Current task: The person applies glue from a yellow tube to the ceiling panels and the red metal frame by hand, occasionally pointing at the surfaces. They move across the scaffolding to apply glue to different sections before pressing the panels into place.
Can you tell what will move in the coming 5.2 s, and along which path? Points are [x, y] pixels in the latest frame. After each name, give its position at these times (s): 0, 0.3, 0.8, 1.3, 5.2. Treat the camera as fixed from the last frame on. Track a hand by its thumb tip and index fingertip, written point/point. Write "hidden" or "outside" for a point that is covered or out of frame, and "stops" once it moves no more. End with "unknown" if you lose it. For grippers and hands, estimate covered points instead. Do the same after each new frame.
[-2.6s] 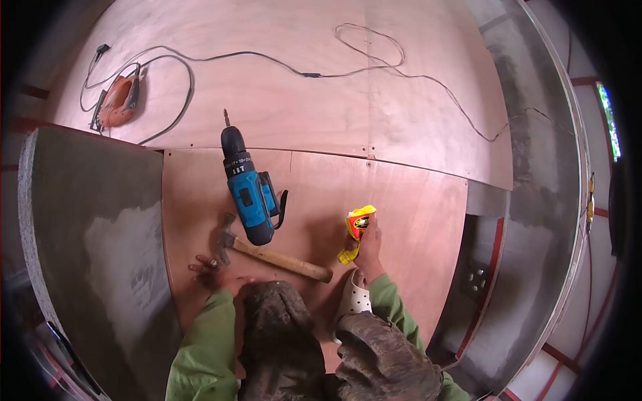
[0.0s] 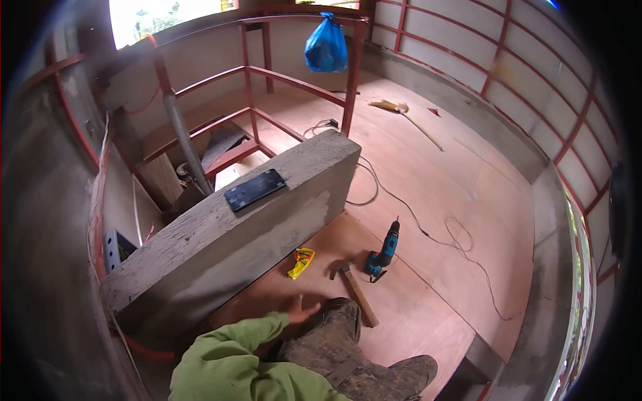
left hand: [319, 305]/[300, 292] [326, 342]/[307, 330] outside/[476, 400] unknown
right hand: [419, 400]/[412, 398] [413, 383]/[420, 380] [397, 367]/[417, 367] [397, 372]/[415, 372] [396, 376]/[412, 376]

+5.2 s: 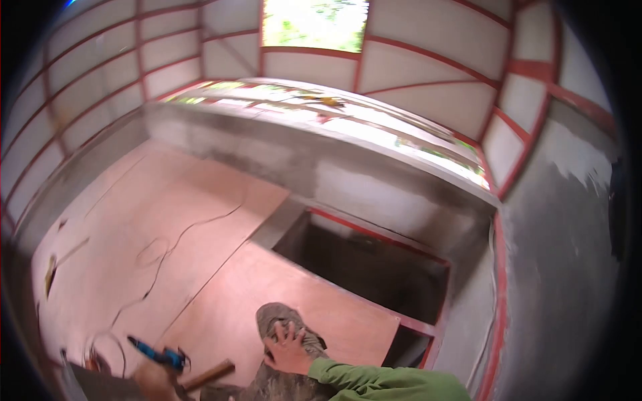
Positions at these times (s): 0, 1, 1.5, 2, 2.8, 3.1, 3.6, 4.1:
yellow glue tube: hidden outside [163, 376] [161, 268] [210, 45] [246, 24] [297, 23] [317, 28]
left hand: [233, 396]/[217, 396] outside [185, 360]/[170, 357] [197, 273]/[184, 276] [188, 68]/[193, 68] [169, 110]/[174, 127] [228, 147]/[220, 170] [252, 117]/[244, 134]
right hand: [268, 357]/[269, 339] [260, 359]/[258, 338] [214, 341]/[217, 322] [203, 273]/[220, 255] [223, 80]/[225, 95] [281, 42]/[255, 53] [329, 38]/[300, 40] [340, 34]/[327, 42]

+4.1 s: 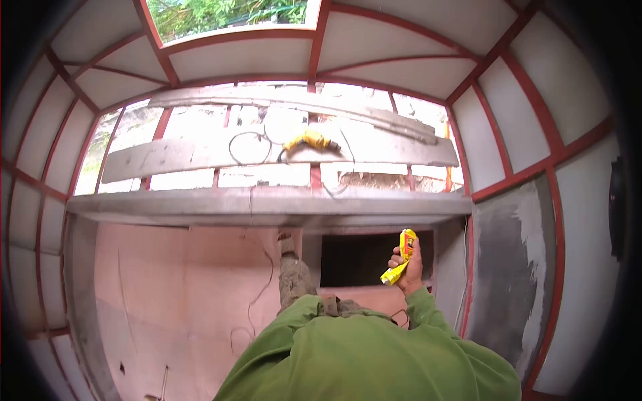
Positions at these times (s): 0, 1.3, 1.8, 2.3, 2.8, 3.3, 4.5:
yellow glue tube: [403, 254] [448, 96] [438, 12] outside outside stops
left hand: [328, 298]/[320, 303] [299, 58]/[287, 54] outside outside outside outside outside
right hand: [419, 238]/[401, 244] [465, 92]/[451, 91] [447, 5]/[439, 8] outside outside stops

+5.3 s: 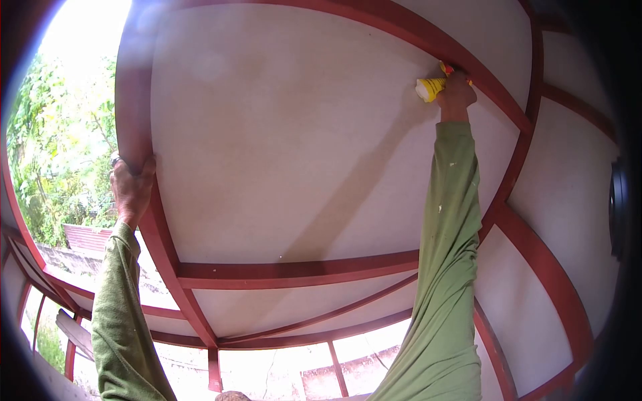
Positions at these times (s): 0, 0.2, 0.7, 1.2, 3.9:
yellow glue tube: [438, 81] [439, 81] [454, 116] [304, 284] hidden
right hand: [457, 69]/[456, 82] [454, 66]/[457, 83] [475, 104]/[463, 109] [312, 266]/[310, 273] unknown

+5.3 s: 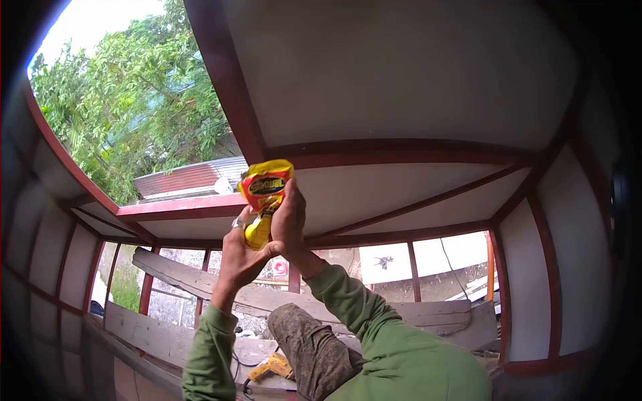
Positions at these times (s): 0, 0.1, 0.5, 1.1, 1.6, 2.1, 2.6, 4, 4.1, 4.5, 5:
yellow glue tube: [264, 197] [244, 233] [203, 340] [226, 357] [234, 356] [240, 359] [243, 360] [244, 364] [241, 374] outside [240, 376]
left hand: [276, 240]/[259, 213] [255, 264]/[253, 260] [219, 352]/[227, 355] [238, 367]/[246, 369] [243, 366]/[252, 365] [249, 367]/[256, 368] [252, 369]/[261, 370] [254, 373]/[259, 373] [251, 381]/[256, 381] outside [245, 384]/[252, 383]
right hand: [284, 187]/[282, 180] [269, 212]/[270, 196] [355, 149]/[380, 137] [344, 141]/[378, 135] [348, 149]/[377, 135] [351, 148]/[371, 132] [351, 143]/[369, 132] [304, 297]/[310, 283] [299, 290]/[305, 271] [313, 289]/[326, 280] [293, 302]/[303, 301]

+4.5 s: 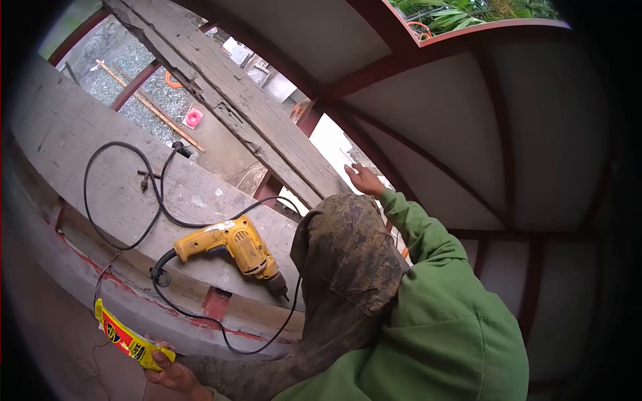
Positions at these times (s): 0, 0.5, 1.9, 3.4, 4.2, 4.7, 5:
yellow glue tube: [130, 339] [167, 269] [343, 116] [350, 68] [348, 65] [335, 73] [343, 67]
left hand: [154, 352]/[146, 338] [188, 300]/[189, 293] [151, 141]/[111, 158] [162, 145]/[118, 157] [161, 147]/[117, 158] unknown
right hand: [348, 166]/[353, 167] [342, 166]/[341, 173] [373, 108]/[329, 105] [348, 55]/[347, 70] [355, 59]/[356, 68] [338, 74]/[351, 82] [343, 57]/[349, 66]

